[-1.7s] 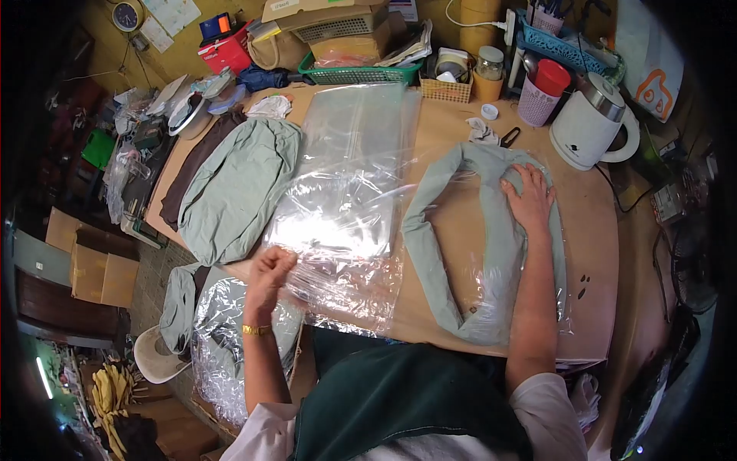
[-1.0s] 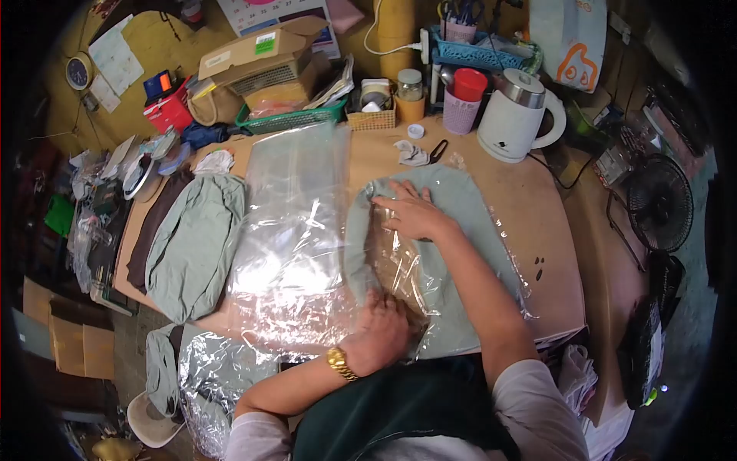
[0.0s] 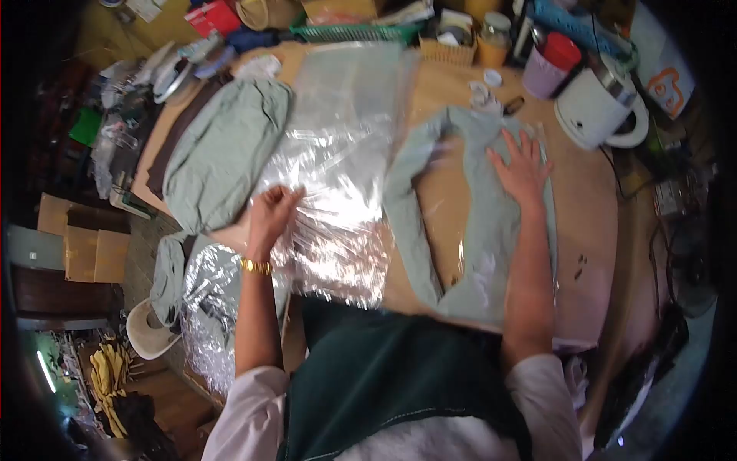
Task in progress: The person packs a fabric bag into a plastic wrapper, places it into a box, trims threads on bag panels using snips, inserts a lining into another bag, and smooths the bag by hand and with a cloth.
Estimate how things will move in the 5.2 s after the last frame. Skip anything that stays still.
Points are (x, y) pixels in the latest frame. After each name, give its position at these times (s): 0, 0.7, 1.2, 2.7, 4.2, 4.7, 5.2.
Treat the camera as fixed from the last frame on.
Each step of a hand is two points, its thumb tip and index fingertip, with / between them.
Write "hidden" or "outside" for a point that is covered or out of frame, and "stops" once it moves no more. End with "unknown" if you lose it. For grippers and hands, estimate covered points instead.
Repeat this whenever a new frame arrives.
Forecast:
green fabric bag in clear plastic wrapper: (474, 213) (312, 267) (193, 322) (225, 308) stops
green fabric bag with brown lining: (222, 152) (222, 152) (222, 152) (222, 152) (304, 177) (443, 226) (432, 220)
green fabric bag with brown lining: hidden hidden hidden hidden (109, 244) (109, 244) (94, 172)
left hand: (301, 191)/(290, 204) (194, 268)/(192, 260) (198, 377)/(184, 380) (209, 233)/(196, 211) (373, 216)/(379, 191) (222, 228)/(202, 202) (135, 152)/(142, 143)
right hand: (490, 153)/(507, 131) (482, 240)/(487, 213) (228, 285)/(207, 267) (518, 121)/(513, 107) (476, 217)/(464, 202) (488, 241)/(472, 222) (478, 230)/(464, 212)

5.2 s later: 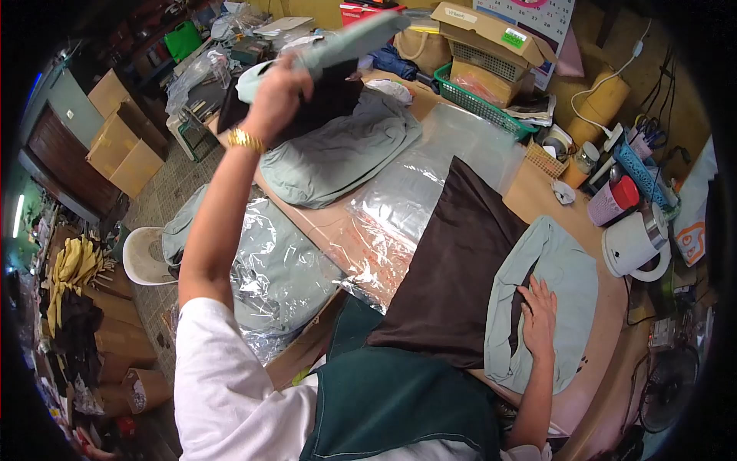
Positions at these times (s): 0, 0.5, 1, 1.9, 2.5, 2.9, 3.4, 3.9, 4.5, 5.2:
green fabric bag with brown lining: (495, 288) (495, 288) (495, 288) (495, 288) (495, 288) (514, 289) (505, 295) (491, 290) stops
green fabric bag with brown lining: (317, 69) (331, 134) (316, 103) (333, 137) (334, 123) (339, 132) stops
black thread snips: hidden hidden hidden hidden hidden (524, 300) (607, 273) (592, 281) (563, 268) (523, 278)
left hand: (291, 88)/(305, 86) (304, 189)/(305, 182) (299, 151)/(310, 149) (327, 213)/(308, 196) (341, 180)/(336, 169) (500, 321)/(510, 293) (512, 298)/(522, 287) (514, 204)/(509, 208) (519, 315)/(526, 302) (444, 300)/(455, 257)

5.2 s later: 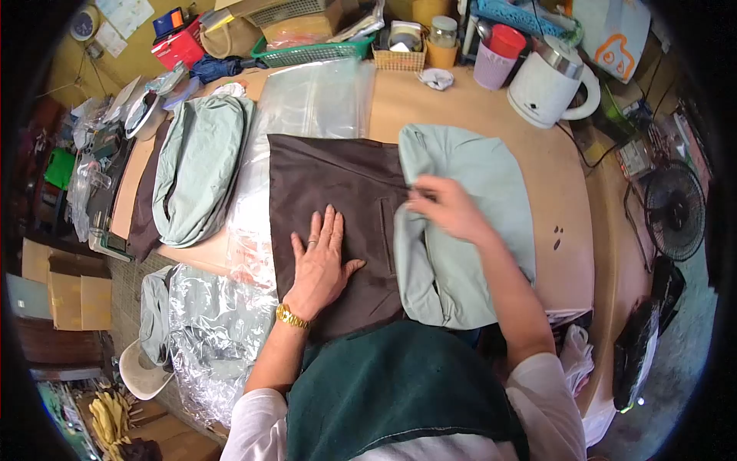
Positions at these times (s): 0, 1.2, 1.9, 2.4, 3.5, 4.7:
green fabric bag with brown lining: (397, 228) (429, 233) (438, 233) (431, 241) (413, 235) (415, 241)
black thread snips: (421, 194) hidden (558, 211) (543, 212) (372, 139) (371, 140)
left hand: (355, 262)/(337, 216) (306, 170)/(277, 148) (522, 289)/(529, 277) (215, 223)/(203, 208) (287, 173)/(270, 142) (315, 177)/(315, 181)
right hand: (410, 208)/(413, 201) (441, 196)/(444, 193) (551, 206)/(542, 207) (532, 211)/(525, 214) (350, 156)/(362, 156) (347, 153)/(355, 148)

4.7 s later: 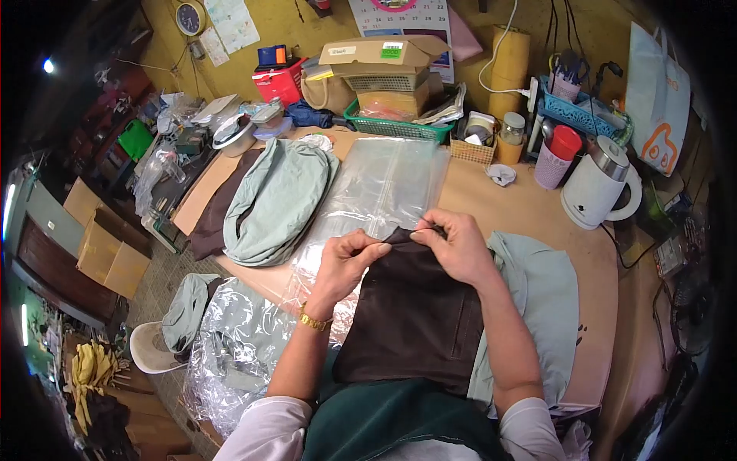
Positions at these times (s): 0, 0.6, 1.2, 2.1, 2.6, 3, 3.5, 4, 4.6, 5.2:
green fabric bag with brown lining: (451, 317) (445, 322) (446, 322) (440, 326) (448, 319) (445, 316) (438, 317) (435, 321) (439, 319) (443, 316)
black thread snips: (435, 228) (439, 231) (439, 234) (407, 236) (446, 226) (440, 230) (432, 215) (397, 233) (436, 226) (457, 214)
left hand: (385, 247)/(384, 250) (394, 239)/(393, 208) (394, 235)/(401, 233) (386, 227)/(392, 235) (373, 227)/(386, 236) (406, 237)/(407, 233) (379, 234)/(384, 240) (380, 234)/(387, 241) (379, 231)/(377, 216) (353, 222)/(355, 235)
right hand: (415, 234)/(422, 231) (416, 240)/(426, 235) (419, 245)/(426, 240) (418, 244)/(418, 228) (425, 233)/(431, 226) (416, 236)/(425, 240) (413, 225)/(421, 218) (407, 239)/(406, 226) (413, 229)/(421, 232) (429, 214)/(437, 219)

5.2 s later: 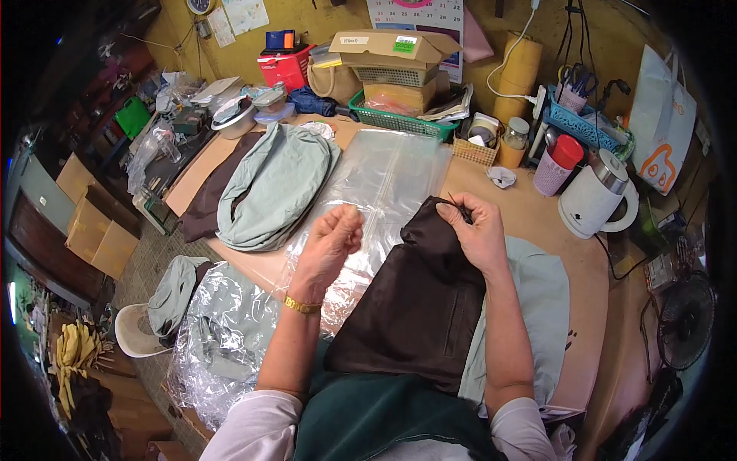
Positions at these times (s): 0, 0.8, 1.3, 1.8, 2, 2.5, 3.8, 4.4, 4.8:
black thread snips: (463, 211) (469, 212) (472, 219) (464, 202) (422, 229) (438, 223) (471, 219) (463, 225) (465, 218)
left hand: (359, 210)/(360, 224) (379, 236)/(376, 243) (406, 234)/(404, 229) (388, 230)/(388, 237) (384, 226)/(386, 233) (392, 237)/(394, 245) (391, 222)/(392, 228) (404, 236)/(399, 237) (381, 229)/(384, 238)
right hand: (436, 208)/(443, 214) (441, 214)/(447, 215) (444, 226)/(447, 221) (438, 214)/(451, 198) (426, 239)/(433, 217) (430, 233)/(439, 219) (439, 221)/(450, 226) (433, 226)/(444, 228) (431, 224)/(443, 218)

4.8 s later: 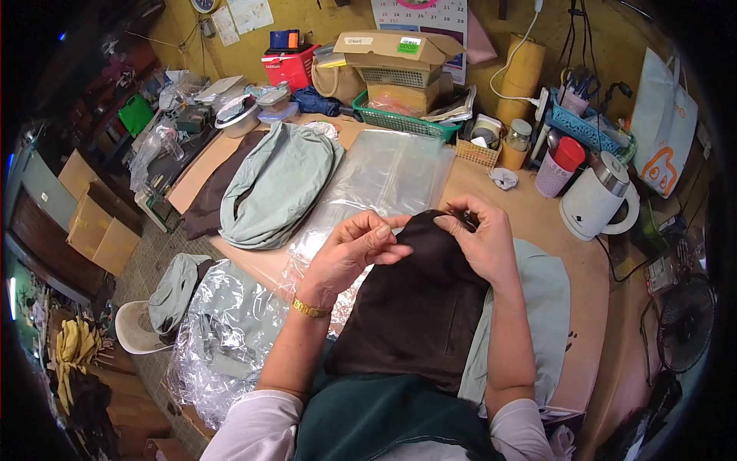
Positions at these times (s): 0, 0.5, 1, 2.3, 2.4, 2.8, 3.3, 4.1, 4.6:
green fabric bag with brown lining: (443, 313) (441, 316) (441, 316) (456, 300) (454, 301) (453, 300) (453, 302) (442, 317) (446, 315)
black thread snips: (468, 218) (415, 233) (458, 231) (535, 196) (537, 196) (533, 198) (517, 202) (417, 233) (438, 226)
left hand: (385, 228)/(387, 236) (385, 227)/(388, 235) (377, 225)/(383, 243) (402, 235)/(390, 253) (385, 227)/(377, 246) (351, 206)/(339, 178) (408, 229)/(408, 238) (389, 223)/(402, 236) (398, 237)/(394, 226)
right hand: (434, 223)/(446, 217) (420, 244)/(424, 226) (429, 225)/(437, 221) (511, 191)/(509, 192) (513, 190)/(511, 190) (508, 191)/(507, 191) (492, 196)/(497, 202) (426, 245)/(437, 239) (412, 236)/(421, 234)

